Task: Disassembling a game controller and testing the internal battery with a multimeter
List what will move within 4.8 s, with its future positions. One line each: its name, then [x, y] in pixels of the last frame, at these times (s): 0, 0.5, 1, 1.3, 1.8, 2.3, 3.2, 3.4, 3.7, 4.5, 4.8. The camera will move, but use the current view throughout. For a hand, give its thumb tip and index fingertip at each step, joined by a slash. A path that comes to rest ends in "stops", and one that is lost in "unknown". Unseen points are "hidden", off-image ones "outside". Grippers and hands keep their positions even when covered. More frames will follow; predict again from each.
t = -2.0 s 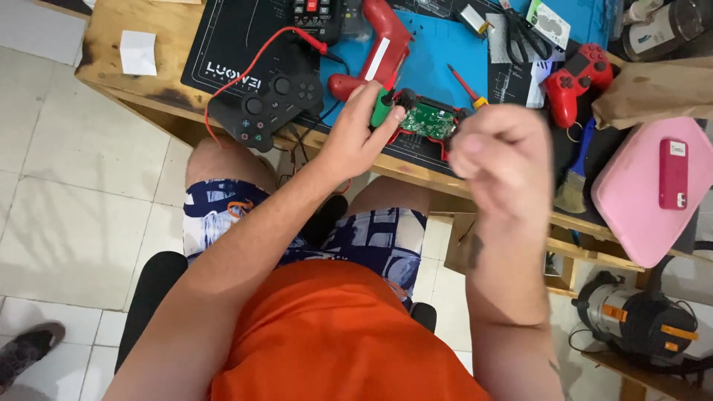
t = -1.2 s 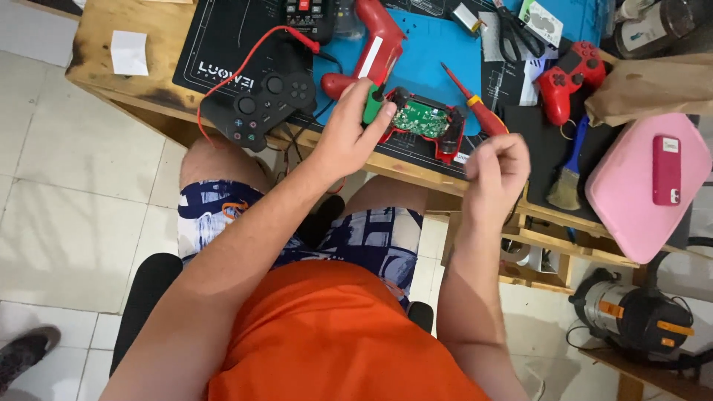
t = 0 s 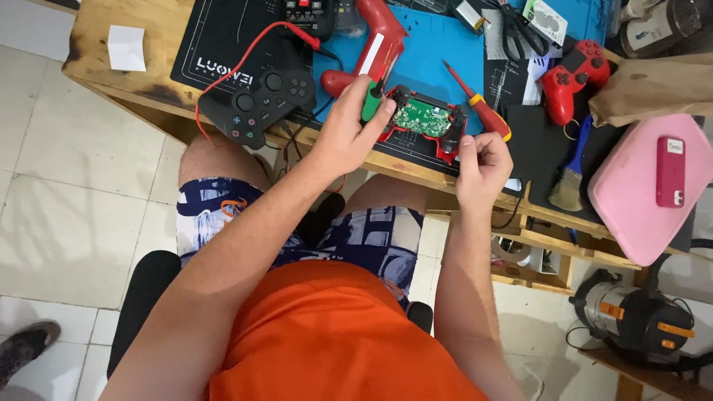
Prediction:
right hand: [469, 134]/[466, 151] [465, 135]/[464, 152] [462, 137]/[464, 155] [461, 137]/[465, 155] [463, 135]/[463, 151] [460, 135]/[462, 150] [454, 125]/[458, 141] [453, 125]/[459, 141] [462, 134]/[465, 148] [462, 140]/[465, 155] [458, 138]/[461, 153]

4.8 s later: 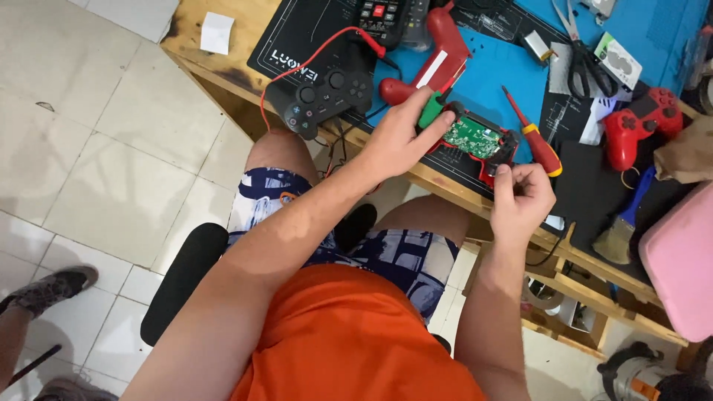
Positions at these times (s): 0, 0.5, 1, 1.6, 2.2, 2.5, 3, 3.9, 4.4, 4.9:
left hand: [451, 116]/[441, 116] [450, 132]/[442, 112] [442, 131]/[442, 114] [444, 130]/[443, 114] [444, 129]/[444, 113] [443, 130]/[439, 113] [443, 130]/[438, 117] [440, 123]/[436, 105] [440, 127]/[439, 103] [447, 125]/[438, 106]
right hand: [507, 165]/[508, 180] [504, 165]/[505, 180] [503, 165]/[505, 180] [503, 166]/[504, 180] [504, 165]/[504, 180] [507, 164]/[507, 179] [505, 164]/[505, 179] [500, 164]/[523, 158] [496, 166]/[515, 160] [497, 166]/[514, 160]

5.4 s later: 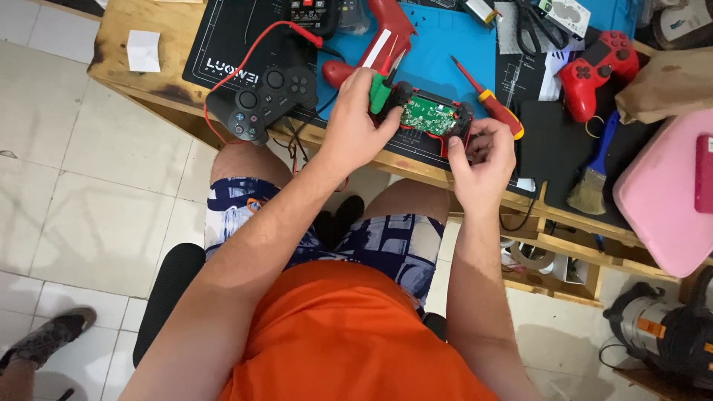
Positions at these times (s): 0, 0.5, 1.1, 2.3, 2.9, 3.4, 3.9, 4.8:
pair of green-handled multimeter probes: [380, 92] [381, 91] [382, 90] [398, 96] [392, 98] [377, 85] [385, 88] [408, 84]
left hand: [399, 106]/[385, 86] [397, 105]/[385, 84] [398, 105]/[385, 80] [399, 114]/[389, 92] [400, 115]/[389, 94] [379, 92]/[379, 63] [388, 102]/[378, 63] [401, 114]/[403, 82]
right hand: [455, 139]/[471, 130] [455, 139]/[472, 129] [456, 137]/[477, 114] [455, 136]/[473, 110] [458, 135]/[475, 110] [459, 135]/[474, 112] [457, 136]/[474, 112] [450, 144]/[481, 114]

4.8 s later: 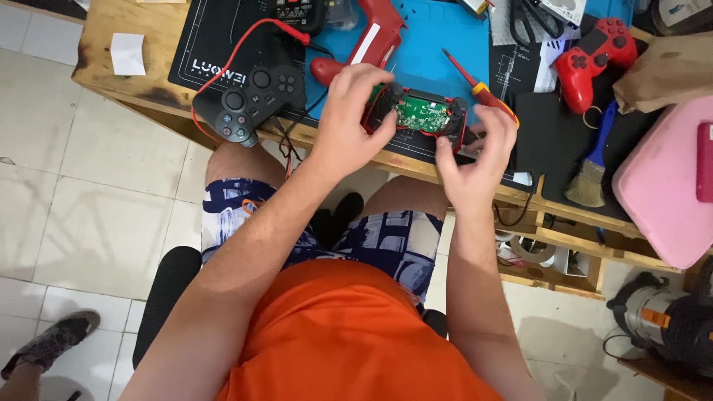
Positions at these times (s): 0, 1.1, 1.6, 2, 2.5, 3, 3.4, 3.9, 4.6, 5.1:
left hand: [392, 111]/[393, 78] [407, 123]/[409, 98] [407, 122]/[408, 98] [409, 123]/[409, 99] [408, 122]/[409, 98] [407, 124]/[413, 96] [406, 123]/[413, 96] [405, 122]/[413, 96] [400, 123]/[414, 96] [398, 124]/[414, 97]
right hand: [444, 140]/[473, 109] [448, 129]/[443, 110] stops

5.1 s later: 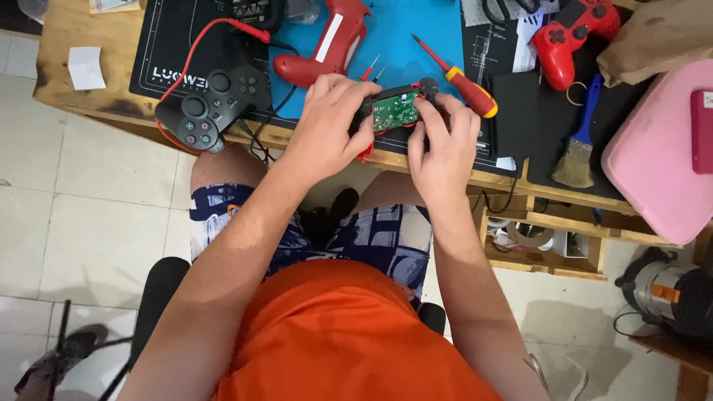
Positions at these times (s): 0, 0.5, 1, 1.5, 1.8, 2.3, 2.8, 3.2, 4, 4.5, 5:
right hand: [423, 121]/[415, 99] [426, 120]/[417, 100] [426, 121]/[416, 100] [425, 121]/[416, 100] [425, 120]/[416, 101] [425, 120]/[417, 99] [426, 121]/[416, 100] [425, 120]/[416, 99] [423, 121]/[416, 100] [424, 121]/[415, 100] [474, 120]/[496, 90]

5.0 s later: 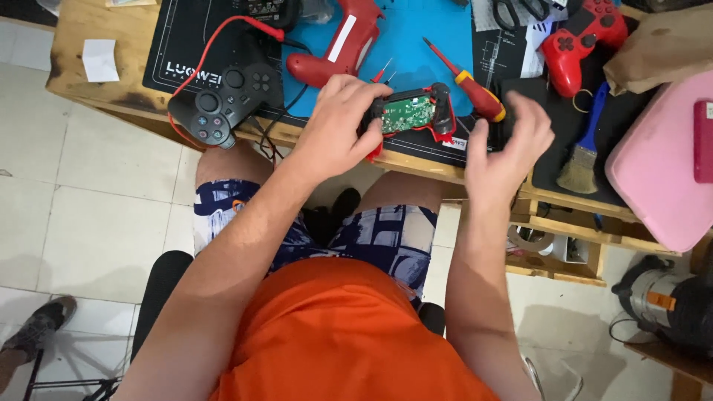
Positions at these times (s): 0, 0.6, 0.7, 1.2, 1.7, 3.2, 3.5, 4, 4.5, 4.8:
red and yellow screwdriver: [467, 81] [455, 89] [449, 101] [485, 146] [462, 139] [460, 140] [455, 140] [455, 137] stops
right hand: [484, 123]/[508, 95] [463, 115]/[483, 97] [460, 122]/[469, 109] [528, 149]/[538, 136] [483, 149]/[503, 131] [481, 153]/[502, 136] [473, 152]/[489, 142] [475, 141]/[481, 136] [461, 143]/[475, 136] [462, 142]/[477, 133]

